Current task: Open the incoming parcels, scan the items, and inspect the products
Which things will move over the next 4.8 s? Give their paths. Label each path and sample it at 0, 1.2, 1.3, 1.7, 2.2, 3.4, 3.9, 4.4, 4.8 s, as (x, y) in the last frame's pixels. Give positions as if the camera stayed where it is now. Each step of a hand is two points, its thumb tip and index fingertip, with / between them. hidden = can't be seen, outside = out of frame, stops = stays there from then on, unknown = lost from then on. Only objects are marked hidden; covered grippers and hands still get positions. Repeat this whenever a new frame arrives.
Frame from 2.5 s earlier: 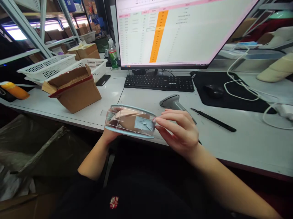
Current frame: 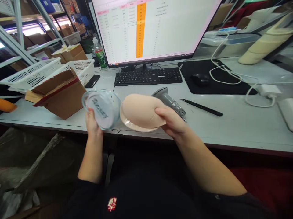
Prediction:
round clear zip case with blue trim: (102, 109) (111, 106) stops
beige adhesive bra: (142, 113) (158, 140) (160, 143) (137, 124) (138, 132) (142, 135) stops
right hand: (151, 110)/(145, 107) (140, 113)/(135, 118) (141, 107)/(134, 110) (139, 142)/(138, 112) (154, 104)/(154, 107) (154, 107)/(156, 108) (154, 105)/(158, 107) (157, 105)/(156, 104) (156, 105)/(156, 106)

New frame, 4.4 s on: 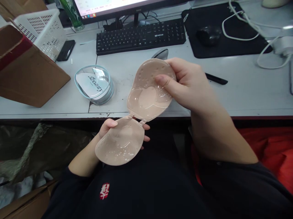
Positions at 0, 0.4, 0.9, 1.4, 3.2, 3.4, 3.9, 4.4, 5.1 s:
round clear zip case with blue trim: (94, 85) (94, 85) (94, 85) (94, 85) (94, 85) (94, 85) (94, 85) (94, 85) (110, 95)
beige adhesive bra: (136, 119) (136, 119) (135, 120) (136, 119) (127, 107) (130, 109) (132, 103) (152, 99) (138, 79)
left hand: (117, 122)/(137, 120) (116, 120)/(137, 119) (119, 133)/(143, 121) (119, 133)/(145, 125) (104, 86)/(126, 91) (110, 87)/(121, 89) (119, 96)/(110, 75) (130, 90)/(125, 59) (99, 96)/(84, 95)
right hand: (154, 75)/(152, 74) (152, 76)/(152, 77) (146, 76)/(146, 77) (143, 77)/(140, 70) (138, 128)/(139, 98) (131, 136)/(139, 102) (149, 114)/(142, 88) (162, 95)/(148, 90) (143, 79)/(142, 74)

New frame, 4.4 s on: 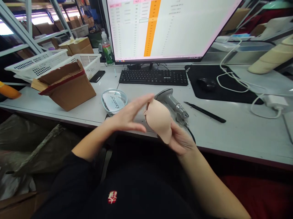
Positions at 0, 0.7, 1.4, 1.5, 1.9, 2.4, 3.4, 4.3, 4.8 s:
round clear zip case with blue trim: (114, 102) (126, 112) (130, 117) (127, 115) (129, 112) (129, 116) (133, 117) (123, 91) (121, 99)
beige adhesive bra: (159, 120) (150, 104) (162, 109) (156, 112) (156, 117) (168, 110) (134, 119) (131, 93) (121, 104)
left hand: (146, 110)/(145, 92) (120, 110)/(108, 108) (126, 125)/(120, 120) (130, 123)/(121, 119) (131, 120)/(128, 108) (124, 122)/(120, 117) (131, 125)/(132, 109) (110, 93)/(122, 93) (112, 104)/(111, 96)
right hand: (167, 119)/(156, 113) (154, 105)/(153, 102) (166, 115)/(165, 103) (163, 118)/(163, 104) (164, 121)/(162, 106) (168, 118)/(175, 104) (146, 120)/(141, 121) (141, 103)/(137, 104) (143, 113)/(145, 120)

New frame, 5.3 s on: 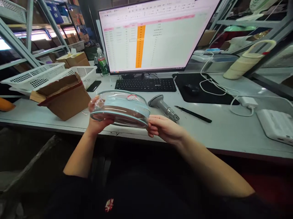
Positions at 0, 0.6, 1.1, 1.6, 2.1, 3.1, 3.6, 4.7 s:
round clear zip case with blue trim: (120, 109) (122, 124) (126, 137) (103, 111) (97, 102) stops
beige adhesive bra: (121, 113) (123, 122) (125, 130) hidden hidden hidden hidden hidden
left hand: (111, 122)/(96, 99) (113, 118)/(114, 109) (115, 140)/(119, 110) (101, 103)/(96, 92) (115, 114)/(115, 113) (131, 91)/(134, 89) (132, 92)/(135, 91) (134, 94)/(137, 93)
right hand: (145, 122)/(154, 132) (145, 121)/(145, 126) (146, 128)/(145, 132) (203, 95)/(210, 88) (186, 91)/(189, 86) (189, 91)/(189, 88) (189, 90)/(191, 86) (189, 89)/(193, 86)

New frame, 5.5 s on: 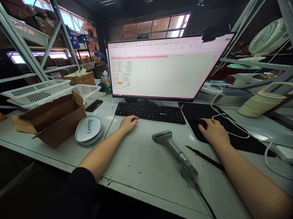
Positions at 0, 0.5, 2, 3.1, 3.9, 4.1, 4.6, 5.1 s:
left hand: (135, 120)/(138, 120) (135, 120)/(139, 120) (137, 125)/(135, 120) (133, 119)/(128, 109) (131, 117)/(126, 106) (130, 116)/(124, 105) (136, 121)/(131, 112) (134, 118)/(132, 108)

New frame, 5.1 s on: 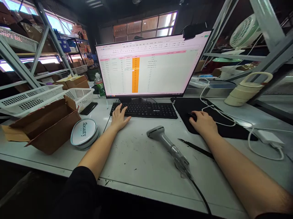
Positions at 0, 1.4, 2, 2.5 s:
left hand: (129, 117)/(126, 107) (128, 111)/(126, 104) (105, 133)/(107, 123) (75, 136)/(71, 128)

